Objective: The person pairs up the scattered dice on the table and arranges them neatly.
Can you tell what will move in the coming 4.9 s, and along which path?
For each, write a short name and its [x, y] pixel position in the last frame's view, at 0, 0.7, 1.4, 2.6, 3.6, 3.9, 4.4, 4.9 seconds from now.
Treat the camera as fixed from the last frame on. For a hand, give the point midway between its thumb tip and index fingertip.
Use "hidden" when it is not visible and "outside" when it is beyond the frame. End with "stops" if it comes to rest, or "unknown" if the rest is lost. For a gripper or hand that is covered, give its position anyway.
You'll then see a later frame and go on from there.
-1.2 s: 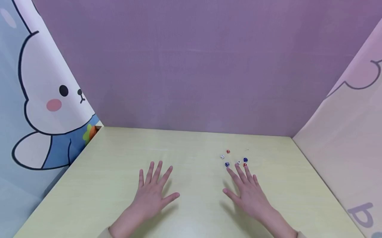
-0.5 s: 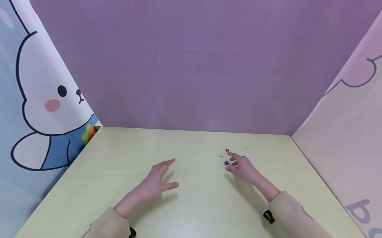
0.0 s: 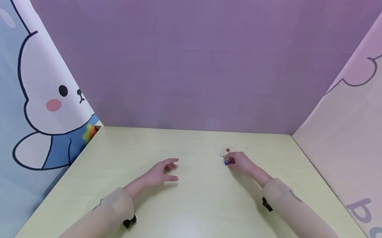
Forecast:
blue die: [227, 163] [217, 171] [200, 175] [185, 170] stops
blue die: [246, 157] [246, 157] [246, 157] [246, 157] [246, 157] [245, 155] [237, 153] [227, 156]
left hand: [177, 169] [183, 174] stops
right hand: [226, 163] [217, 172] [199, 177] [185, 172] [245, 152] [246, 155] [238, 154] [228, 157]

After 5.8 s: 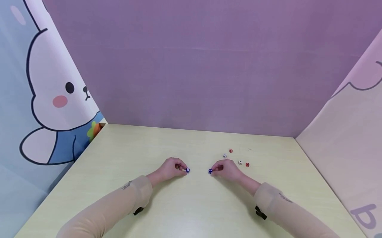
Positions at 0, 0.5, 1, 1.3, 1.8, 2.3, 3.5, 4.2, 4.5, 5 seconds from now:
blue die: [210, 171] [198, 170] [193, 169] stops
white die: [225, 156] [225, 156] [225, 156] [225, 156] [225, 156] [225, 156] [219, 157] [211, 167] [207, 172] [195, 178]
right hand: [210, 173] [199, 173] [193, 171] [194, 171] [215, 165] [227, 160] [218, 159] [211, 169] [206, 175] [195, 180]

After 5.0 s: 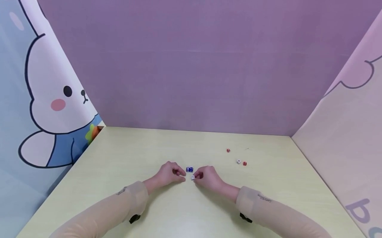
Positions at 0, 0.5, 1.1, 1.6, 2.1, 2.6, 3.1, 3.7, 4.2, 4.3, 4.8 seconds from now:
white die: [238, 161] [238, 161] [238, 161] [238, 161] [238, 161] [239, 162] [235, 162] [226, 162] [217, 167] [214, 170] [204, 176]
right hand: [193, 180] [187, 179] [193, 180] [193, 180] [223, 169] [239, 162] [235, 164] [225, 164] [217, 170] [214, 172] [203, 179]

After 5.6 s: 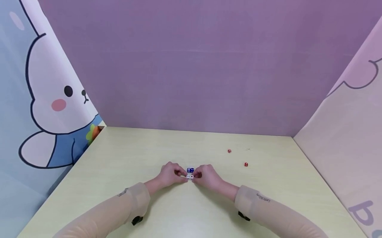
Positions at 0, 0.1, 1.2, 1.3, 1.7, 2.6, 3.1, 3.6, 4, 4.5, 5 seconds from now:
red die: [229, 151] [229, 151] [229, 151] [229, 150] [229, 151] [223, 155] [219, 162] [216, 171] [210, 178] [200, 186] [191, 186]
left hand: [186, 179] [186, 179] [187, 178] [187, 178] [187, 178] [187, 178] [187, 178] [186, 178] [186, 178] [183, 183] [186, 187]
right hand: [191, 179] [191, 179] [228, 151] [229, 150] [230, 152] [222, 156] [219, 164] [215, 173] [209, 181] [199, 188] [190, 189]

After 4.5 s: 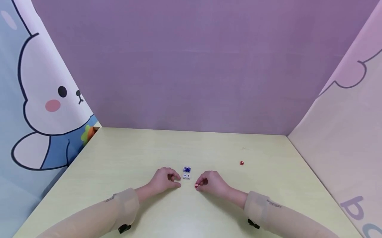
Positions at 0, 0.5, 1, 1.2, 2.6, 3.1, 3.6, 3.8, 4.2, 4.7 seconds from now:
red die: [196, 186] [187, 186] [184, 185] stops
red die: [242, 163] [242, 163] [242, 163] [242, 163] [242, 163] [242, 163] [235, 166] [229, 169] [219, 177] [205, 185]
right hand: [195, 188] [186, 189] [183, 188] [184, 188] [241, 166] [242, 164] [235, 168] [229, 171] [219, 179] [206, 188]

